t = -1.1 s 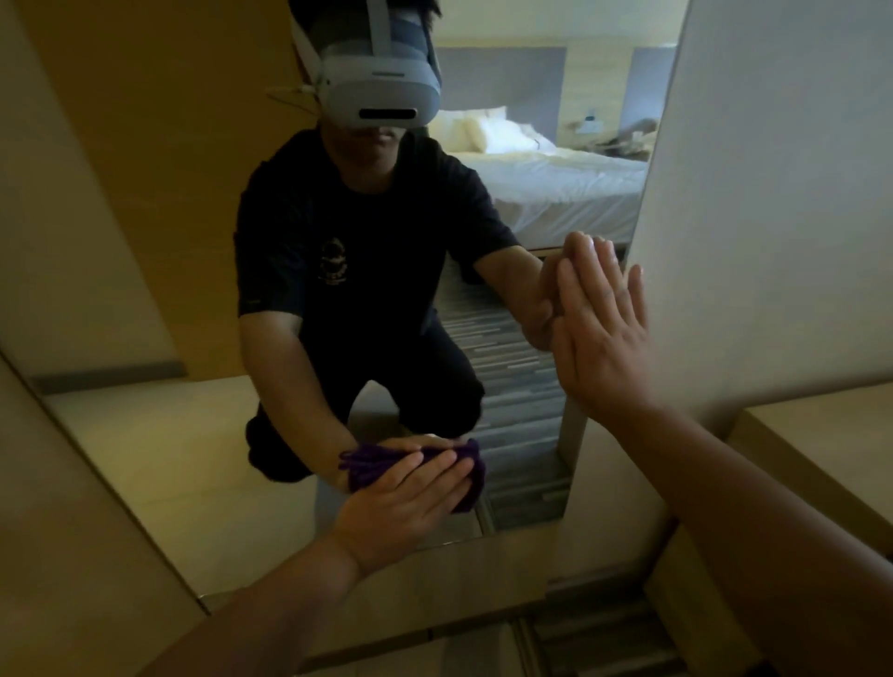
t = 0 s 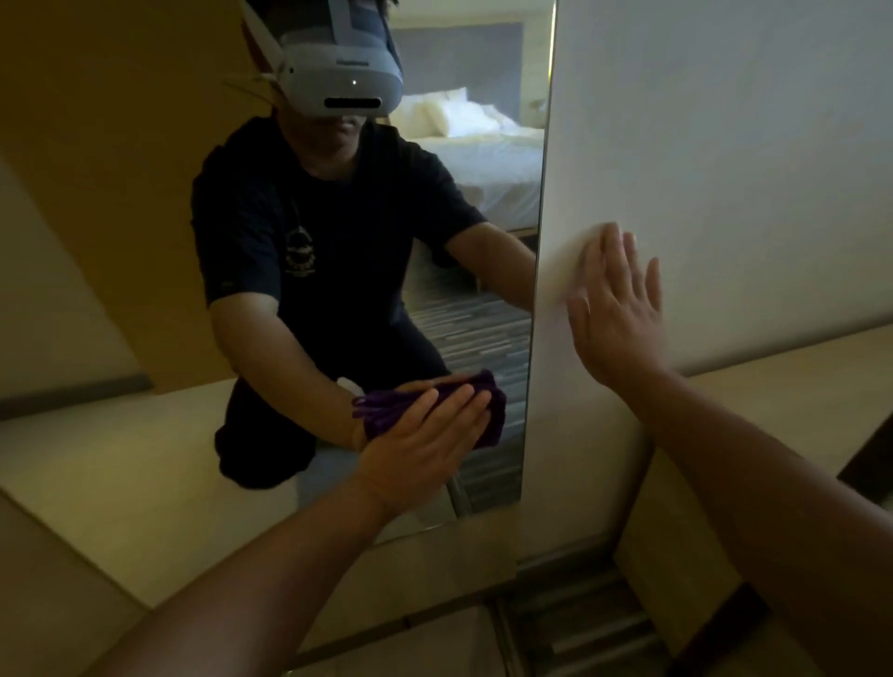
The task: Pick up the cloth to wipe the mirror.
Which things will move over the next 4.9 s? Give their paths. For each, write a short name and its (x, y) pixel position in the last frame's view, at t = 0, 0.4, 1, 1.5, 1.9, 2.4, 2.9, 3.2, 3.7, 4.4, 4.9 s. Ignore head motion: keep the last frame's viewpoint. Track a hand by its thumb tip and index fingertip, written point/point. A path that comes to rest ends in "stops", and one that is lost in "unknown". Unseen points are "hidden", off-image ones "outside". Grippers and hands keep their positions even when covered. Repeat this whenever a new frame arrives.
purple cloth: (435, 415) (449, 318) (481, 426) (434, 480) (266, 528) (81, 618) (109, 618) (193, 596) (322, 555) (391, 534) (418, 523)
left hand: (455, 434)/(482, 396) (478, 327)/(498, 298) (496, 447)/(524, 412) (450, 493)/(473, 471) (274, 543)/(276, 490) (100, 648)/(49, 617) (141, 626)/(87, 624) (216, 593)/(157, 599) (342, 553)/(285, 562) (407, 535)/(362, 542) (432, 526)/(389, 537)
right hand: (573, 290)/(599, 235) (563, 300)/(598, 238) (565, 302)/(596, 243) (565, 299)/(596, 240) (245, 432)/(209, 376) (247, 418)/(189, 369) (244, 427)/(186, 389) (246, 418)/(188, 380) (244, 417)/(186, 381) (333, 426)/(288, 379) (483, 368)/(454, 332)

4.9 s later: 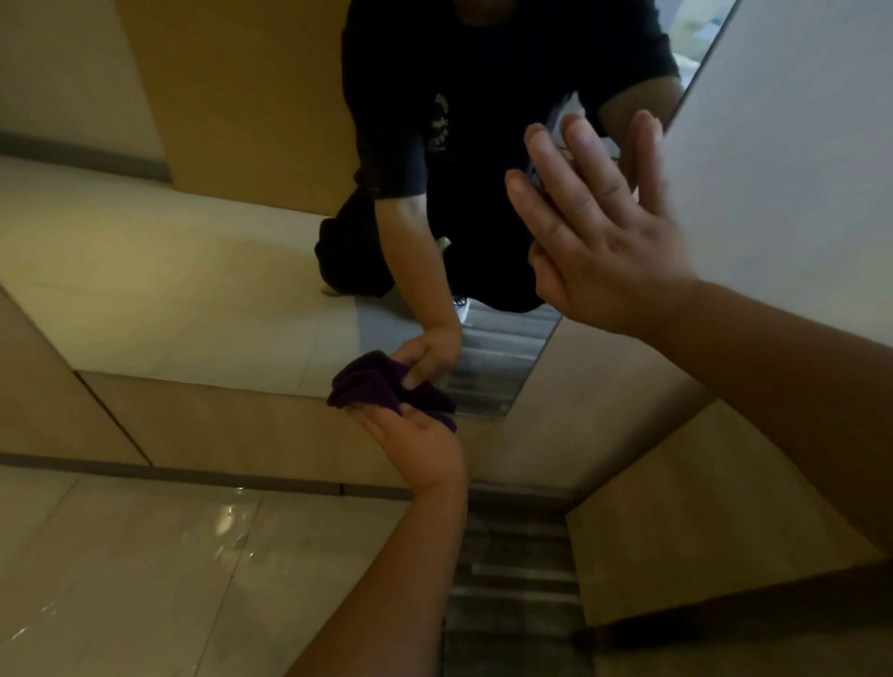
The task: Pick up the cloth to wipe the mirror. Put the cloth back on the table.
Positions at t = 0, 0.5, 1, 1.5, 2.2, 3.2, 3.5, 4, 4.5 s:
purple cloth: (384, 395) (498, 407) (640, 437) (484, 505) hidden hidden hidden hidden outside
left hand: (398, 403)/(346, 396) (531, 423)/(487, 409) (628, 436)/(617, 396) (512, 472)/(508, 459) unknown
right hand: (538, 226)/(522, 147) (535, 220)/(521, 148) (540, 226)/(520, 150) (537, 249)/(522, 167) unknown

